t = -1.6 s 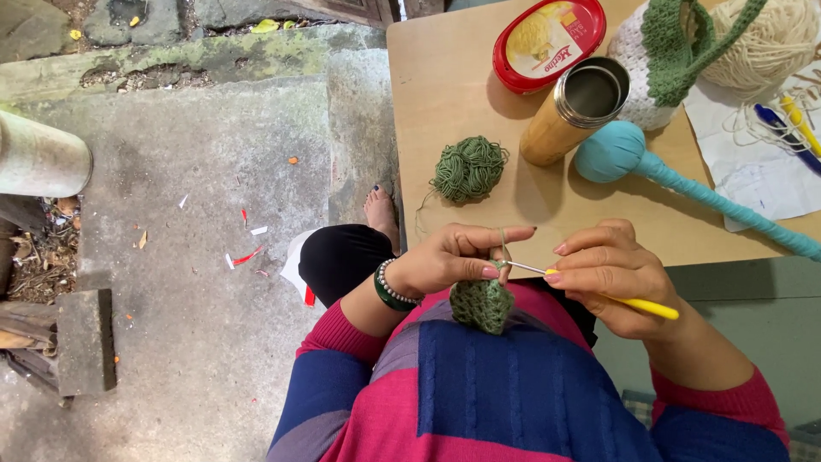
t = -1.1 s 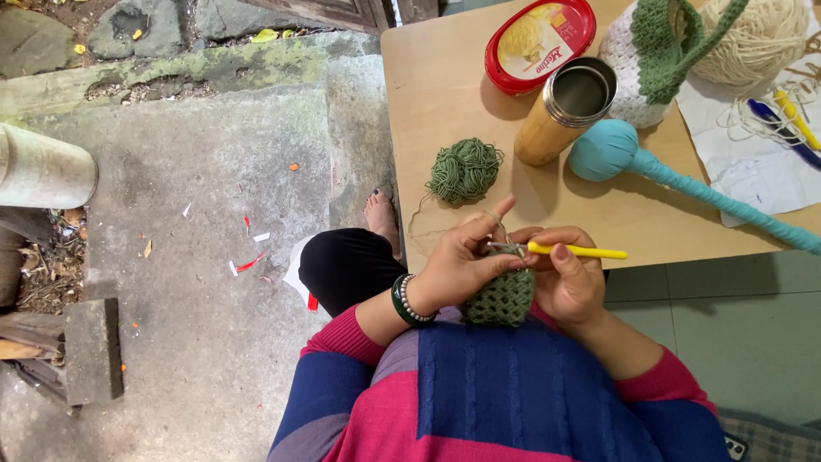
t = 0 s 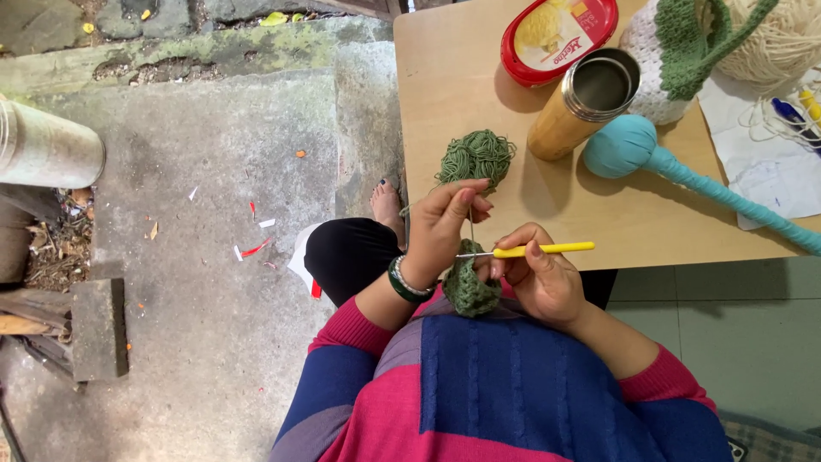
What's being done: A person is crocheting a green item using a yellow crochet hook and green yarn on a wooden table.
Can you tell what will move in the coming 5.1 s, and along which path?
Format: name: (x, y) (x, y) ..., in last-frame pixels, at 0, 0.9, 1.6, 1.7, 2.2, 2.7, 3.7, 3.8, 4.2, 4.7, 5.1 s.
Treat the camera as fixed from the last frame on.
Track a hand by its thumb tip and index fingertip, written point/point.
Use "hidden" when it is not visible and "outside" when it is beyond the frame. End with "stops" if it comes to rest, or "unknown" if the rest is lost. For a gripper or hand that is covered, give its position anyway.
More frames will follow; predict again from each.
yellow crochet hook: (532, 250) (535, 229) (516, 249) (517, 244) (568, 210) (590, 203) (573, 217) (575, 220) (591, 220) (569, 209) (574, 215)
green crochet piece in progress: (471, 282) (486, 276) (477, 226) (481, 231) (519, 251) (530, 234) (542, 269) (545, 267) (541, 260) (543, 269) (518, 261)
left hand: (470, 190)/(486, 182) (469, 213)/(485, 191) (441, 178)/(465, 174) (448, 174)/(473, 169) (482, 184)/(484, 162) (479, 202)/(490, 189) (507, 278)/(515, 274) (526, 289)/(525, 276) (499, 272)/(502, 286) (523, 252)/(534, 191) (523, 250)/(527, 192)
right hand: (535, 244)/(503, 247) (538, 224)/(520, 220) (507, 248)/(488, 250) (508, 240)/(490, 247) (573, 197)/(560, 209) (598, 188)/(578, 203) (571, 212)/(555, 223) (570, 212)/(552, 221) (585, 208)/(566, 219) (556, 203)/(543, 214) (560, 219)/(542, 216)

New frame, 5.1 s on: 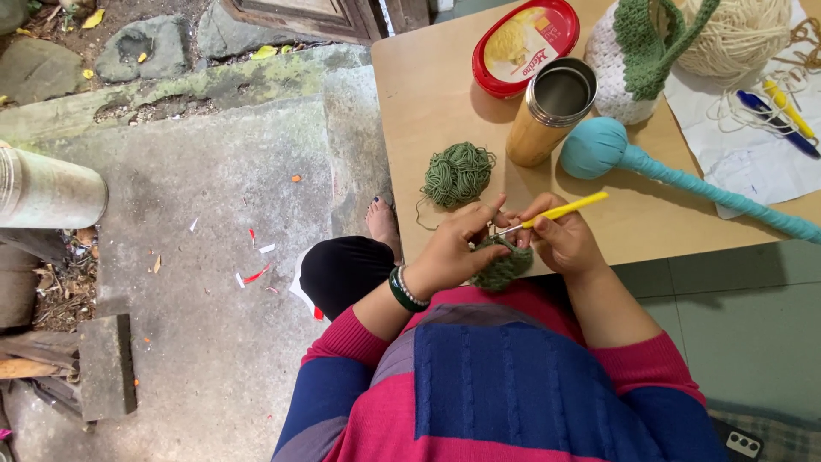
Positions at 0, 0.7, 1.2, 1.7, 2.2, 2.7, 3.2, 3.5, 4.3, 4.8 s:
yellow crochet hook: (552, 214) (552, 198) (552, 183) (563, 194) (557, 209) (550, 224) (545, 223) (541, 221) (521, 216) (526, 213)
green crochet piece in progress: (503, 263) (504, 264) (508, 264) (509, 271) (501, 274) (500, 275) (495, 275) (493, 274) (486, 273) (483, 271)
left hand: (507, 253)/(504, 197) (510, 262)/(515, 201) (510, 245)/(525, 193) (502, 250)/(499, 179) (505, 252)/(491, 183) (512, 253)/(476, 173) (475, 243)/(475, 170) (453, 220)/(456, 213) (453, 239)/(460, 251) (489, 241)/(483, 192)
right hand: (539, 220)/(523, 218) (541, 197)/(531, 207) (536, 190)/(524, 200) (551, 193)/(540, 201) (536, 211)/(528, 213) (543, 214)/(525, 221) (537, 212)/(520, 223) (536, 211)/(520, 222) (513, 206)/(501, 217) (531, 200)/(511, 206)

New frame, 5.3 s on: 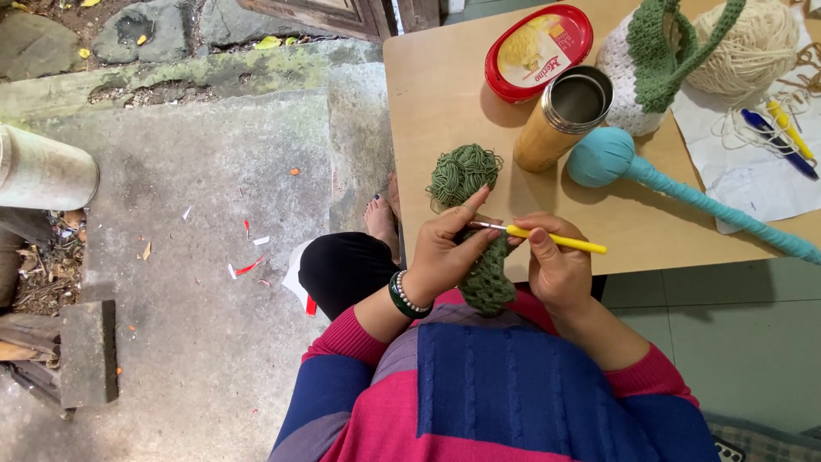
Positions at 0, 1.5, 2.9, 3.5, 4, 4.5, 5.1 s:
yellow crochet hook: (541, 236) (573, 283) (554, 239) (573, 281) (576, 252) (562, 229) (582, 236)
green crochet piece in progress: (486, 275) (469, 291) (502, 243) (485, 291) (486, 288) (498, 275) (503, 277)
left hand: (498, 234)/(486, 190) (487, 267)/(506, 231) (506, 237)/(500, 191) (479, 266)/(507, 234) (498, 262)/(520, 237) (515, 260)/(513, 230) (512, 259)/(499, 171)
right hand: (536, 229)/(520, 220) (541, 282)/(533, 276) (559, 238)/(546, 225) (546, 280)/(539, 271) (571, 246)/(553, 246) (566, 220)/(548, 218) (568, 224)/(555, 227)

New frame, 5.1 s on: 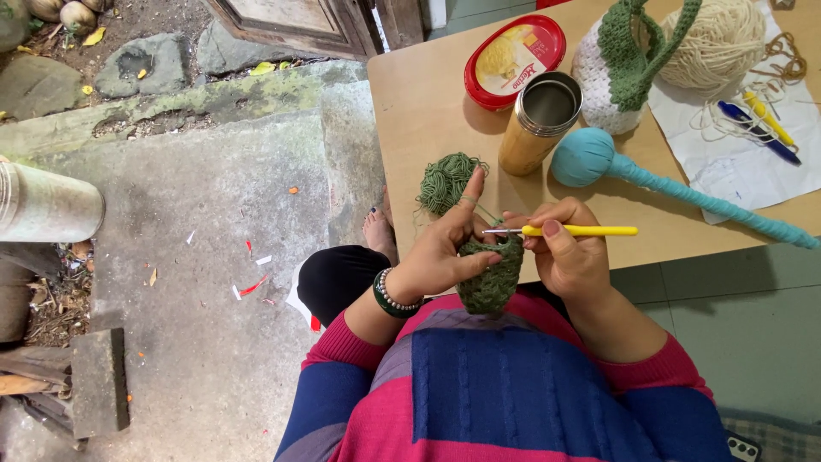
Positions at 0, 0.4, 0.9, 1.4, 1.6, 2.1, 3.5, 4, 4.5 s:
yellow crochet hook: (562, 231) (540, 280) (565, 227) (574, 219) (573, 218) (573, 219) (517, 289) (556, 304) (555, 226)
green crochet piece in progress: (489, 276) (490, 287) (485, 292) (482, 292) (477, 291) (475, 289) (480, 285) (479, 269) (492, 277)
left hand: (496, 258)/(477, 173) (497, 272)/(497, 190) (498, 276)/(500, 196) (496, 271)/(500, 198) (497, 269)/(500, 198) (493, 267)/(500, 200) (499, 261)/(484, 191) (490, 260)/(500, 197) (500, 248)/(500, 183)
right hand: (547, 220)/(536, 223) (521, 269)/(522, 261) (560, 223)/(548, 225) (561, 217)/(550, 223) (561, 217)/(548, 223) (547, 226)/(537, 233) (500, 270)/(501, 263) (521, 304)/(518, 296) (553, 216)/(539, 219)

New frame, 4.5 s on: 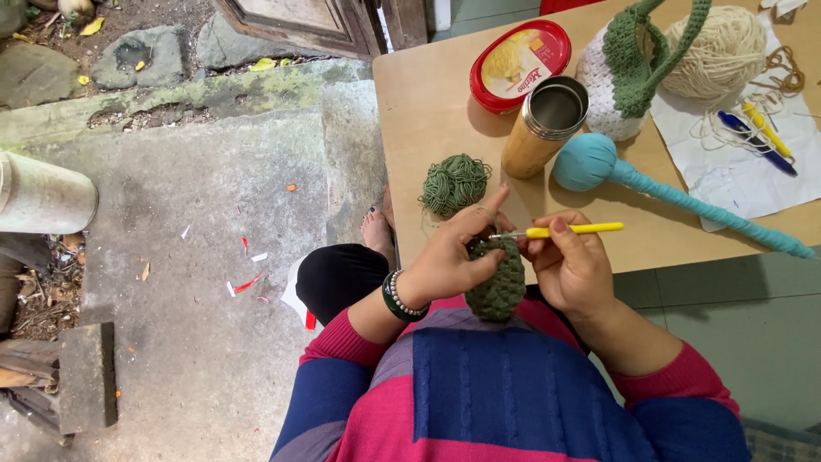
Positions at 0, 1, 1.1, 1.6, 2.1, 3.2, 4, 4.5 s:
yellow crochet hook: (558, 231) (533, 229) (541, 239) (548, 230) (559, 251) (548, 234) (541, 210) (559, 203)
green crochet piece in progress: (495, 280) (491, 214) (505, 227) (489, 221) (492, 244) (499, 283) (549, 277) (525, 264)
left hand: (504, 251)/(507, 186) (503, 219)/(462, 178) (502, 223)/(459, 168) (500, 221)/(478, 189) (497, 233)/(457, 165) (519, 275)/(489, 193) (489, 267)/(496, 261) (511, 266)/(491, 235)
right hand: (557, 221)/(542, 223) (536, 226)/(523, 213) (542, 239)/(533, 224) (545, 224)/(533, 216) (543, 253)/(537, 241) (542, 225)/(531, 227) (520, 217)/(520, 223) (545, 201)/(534, 204)

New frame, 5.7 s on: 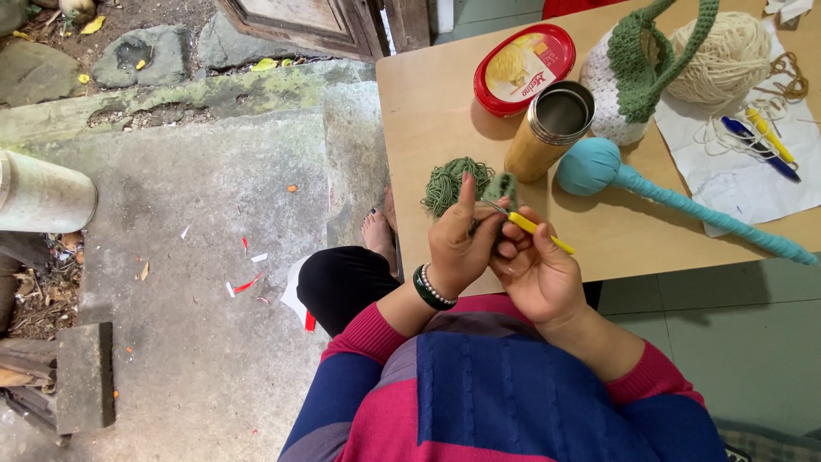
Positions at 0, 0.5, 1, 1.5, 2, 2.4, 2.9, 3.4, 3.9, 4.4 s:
yellow crochet hook: (531, 228) (576, 262) (585, 286) (593, 289) (588, 282) (590, 292) (592, 270) (559, 229) (587, 244) (581, 249)
green crochet piece in progress: (498, 205) (490, 283) (479, 290) (482, 286) (491, 296) (478, 310) (487, 299) (494, 288) (508, 283) (506, 280)
left hand: (503, 212)/(476, 177) (504, 253)/(497, 193) (496, 270)/(516, 222) (499, 264)/(521, 227) (503, 272)/(526, 221) (496, 281)/(528, 233) (504, 275)/(530, 226) (510, 270)/(514, 205) (508, 269)/(501, 194) (513, 271)/(508, 201)
right hand: (541, 227)/(524, 209) (561, 270)/(558, 250) (565, 292)/(553, 277) (571, 289)/(554, 276) (569, 282)/(554, 268) (567, 291)/(555, 282) (579, 272)/(559, 265) (559, 220)/(546, 225) (578, 234)/(562, 236) (588, 249)/(573, 241)

